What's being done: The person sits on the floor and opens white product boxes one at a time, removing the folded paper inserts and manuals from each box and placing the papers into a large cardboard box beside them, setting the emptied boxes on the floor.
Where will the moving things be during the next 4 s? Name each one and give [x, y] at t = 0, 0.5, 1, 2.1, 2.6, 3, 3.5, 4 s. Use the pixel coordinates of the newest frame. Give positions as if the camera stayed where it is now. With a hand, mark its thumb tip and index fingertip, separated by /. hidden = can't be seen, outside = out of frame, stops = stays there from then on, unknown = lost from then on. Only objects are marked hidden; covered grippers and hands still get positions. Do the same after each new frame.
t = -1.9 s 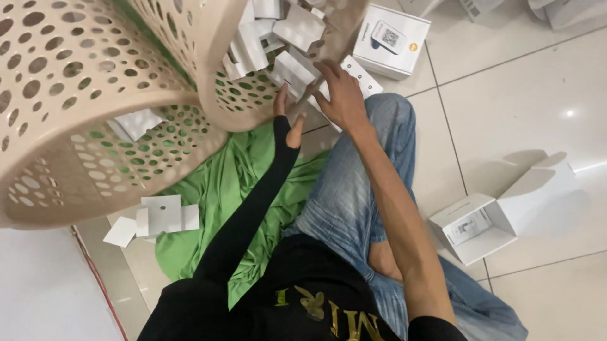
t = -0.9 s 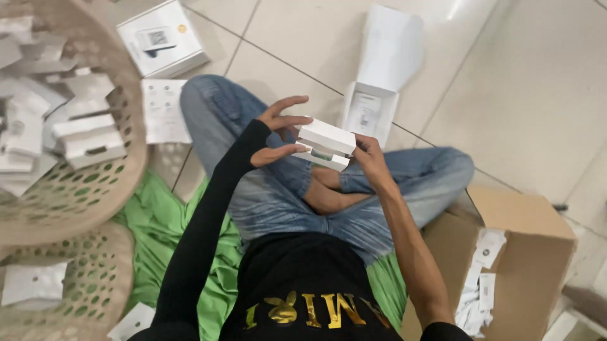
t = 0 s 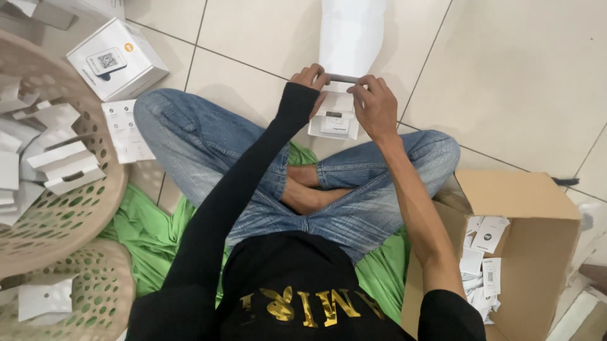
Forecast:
folded white cardboard insert: [339, 93] [379, 107] [379, 107] [379, 107] [379, 107] hidden hidden hidden
white card insert with round hole: [46, 299] [46, 299] [15, 291] [255, 305] [421, 302] [469, 179] [433, 142] [431, 121]
left hand: [325, 95]/[326, 82] [154, 173]/[146, 158] [48, 259]/[27, 265] [239, 312]/[225, 258] [379, 266]/[404, 214] [389, 150]/[389, 94] [375, 138]/[376, 91] [382, 120]/[386, 73]
right hand: [356, 96]/[350, 92] [157, 132]/[141, 133] [118, 258]/[106, 258] [302, 255]/[297, 241] [412, 247]/[398, 237] [444, 165]/[455, 109] [417, 150]/[427, 103] [425, 134]/[443, 85]

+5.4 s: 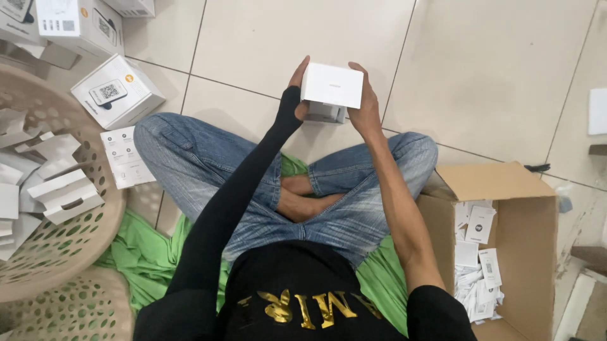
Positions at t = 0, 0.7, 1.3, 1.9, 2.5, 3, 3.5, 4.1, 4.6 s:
white product box: [329, 95] [338, 103] [353, 100] outside hidden hidden hidden hidden hidden
white product box: [81, 24] [81, 24] [81, 24] [81, 24] [81, 24] [81, 24] [81, 24] [15, 63] [228, 123]
left hand: [315, 92]/[304, 59] [314, 85]/[307, 74] [331, 112]/[314, 98] [311, 81]/[305, 27] [99, 39]/[81, 33] unknown
right hand: [347, 90]/[353, 63] [354, 105]/[371, 81] [357, 110]/[357, 100] [342, 117]/[351, 90] [322, 126]/[318, 111] [216, 95]/[207, 83] outside [35, 77]/outside [112, 2]/outside

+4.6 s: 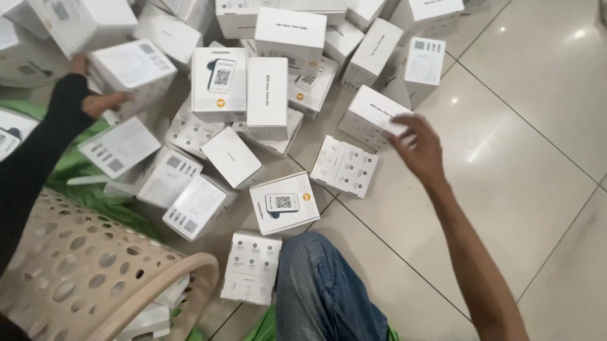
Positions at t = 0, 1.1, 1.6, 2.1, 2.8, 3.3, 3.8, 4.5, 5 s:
white product box: [419, 71] [482, 212] [501, 303] [450, 278] [473, 260] [479, 284] stops
white product box: [375, 118] [456, 173] stops
white product box: [267, 97] [394, 205] [411, 135] stops
white product box: [220, 83] [391, 181] [572, 282] stops
white product box: [133, 76] [385, 141] hidden hidden hidden hidden hidden hidden hidden
left hand: [134, 100]/[101, 56] [356, 167]/[388, 125] [452, 335]/[479, 325] [482, 329]/[463, 277] [495, 334]/[544, 311] outside outside outside outside
right hand: [385, 141]/[395, 121] [537, 271]/[591, 254] outside outside/[547, 323] outside/[489, 330] outside outside outside outside

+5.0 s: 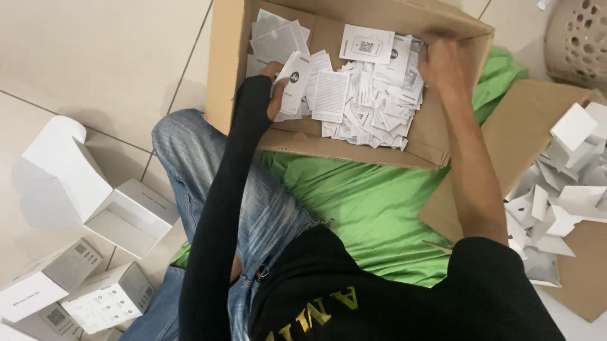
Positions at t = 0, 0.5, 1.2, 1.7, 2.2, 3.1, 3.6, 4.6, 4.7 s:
white product box: [133, 216] [133, 216] [133, 216] [135, 227] [129, 239] [100, 232] stops
small paper manual with round logo: [294, 80] [292, 75] [277, 109] [112, 249] [103, 269] outside outside hidden hidden
folded white cardboard insert: hidden hidden hidden hidden hidden outside outside [75, 234] [73, 236]
large brown cardboard box: [349, 76] [332, 66] stops
left hand: [285, 79]/[284, 74] [281, 77]/[282, 70] [265, 106]/[268, 92] [113, 253]/[95, 247] [122, 271]/[85, 283] outside outside [30, 283]/[2, 290] [30, 283]/[3, 291]
right hand: [422, 47]/[422, 36] [320, 93]/[316, 85] [283, 121]/[280, 90] [110, 240]/[81, 211] [84, 281]/[46, 276] outside outside [43, 261]/[29, 269] [36, 268]/[14, 276]

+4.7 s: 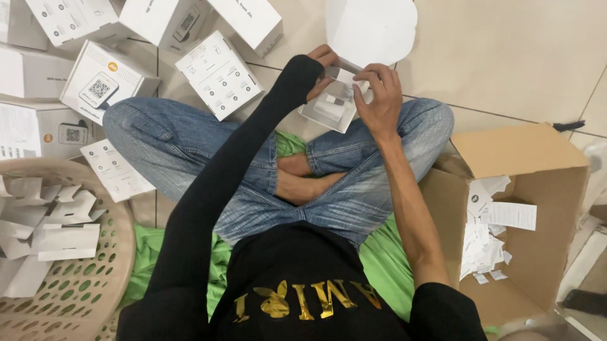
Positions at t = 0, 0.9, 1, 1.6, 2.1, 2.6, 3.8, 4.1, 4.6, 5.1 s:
white product box: [333, 99] [325, 109] [318, 108] [337, 117] [337, 117] [337, 117] [337, 117] [337, 117] [337, 117] [340, 110]
folded white cardboard insert: [341, 83] [320, 104] [310, 104] [310, 144] [310, 144] [310, 144] hidden hidden hidden hidden
white card insert with round hole: outside outside outside outside [113, 311] [67, 335] [331, 146] [335, 123] [337, 113] [339, 104]
left hand: [334, 82]/[334, 66] [301, 111]/[289, 91] [288, 117]/[274, 95] [98, 289]/[99, 286] [138, 308]/[133, 306] [112, 318]/[95, 311] [303, 152]/[296, 103] [312, 130]/[308, 87] [321, 126]/[319, 85] [325, 112]/[309, 69]
right hand: [355, 90]/[357, 81] [331, 100]/[325, 94] [312, 104]/[307, 98] [90, 287]/[72, 287] [129, 311]/[94, 313] [137, 223]/[130, 212] [360, 158]/[362, 107] [360, 142]/[360, 98] [353, 136]/[361, 95] [354, 104]/[386, 64]

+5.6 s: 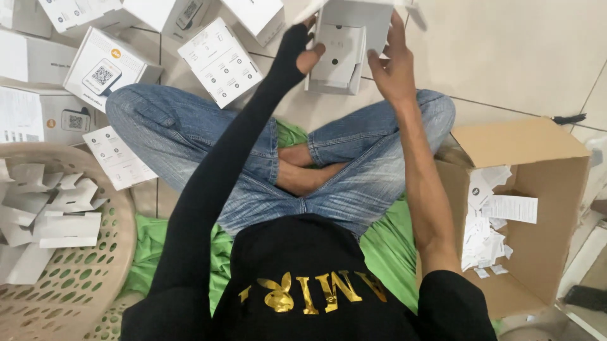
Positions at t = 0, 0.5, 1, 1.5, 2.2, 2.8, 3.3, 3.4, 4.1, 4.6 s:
white product box: [338, 55] [352, 61] [348, 85] [351, 33] hidden hidden hidden hidden hidden hidden
white product box: [220, 63] [220, 63] [220, 63] [220, 63] [220, 95] [323, 104] [321, 105] [321, 99] [325, 71] [325, 71]
left hand: [327, 43]/[322, 9] [347, 70]/[331, 19] [342, 95]/[319, 51] [347, 96]/[342, 72] [224, 118]/[193, 103] [311, 146]/[313, 108] [304, 110]/[304, 103] [300, 69]/[294, 75] [477, 141]/[515, 131] [509, 215]/[525, 207]
right hand: [370, 49]/[390, 14] [365, 72]/[380, 34] [365, 92]/[382, 45] [348, 108]/[354, 83] [242, 105]/[244, 87] [345, 118]/[350, 84] [358, 93]/[352, 76] [353, 94]/[349, 74] [489, 189]/[512, 173] [529, 243]/[541, 239]

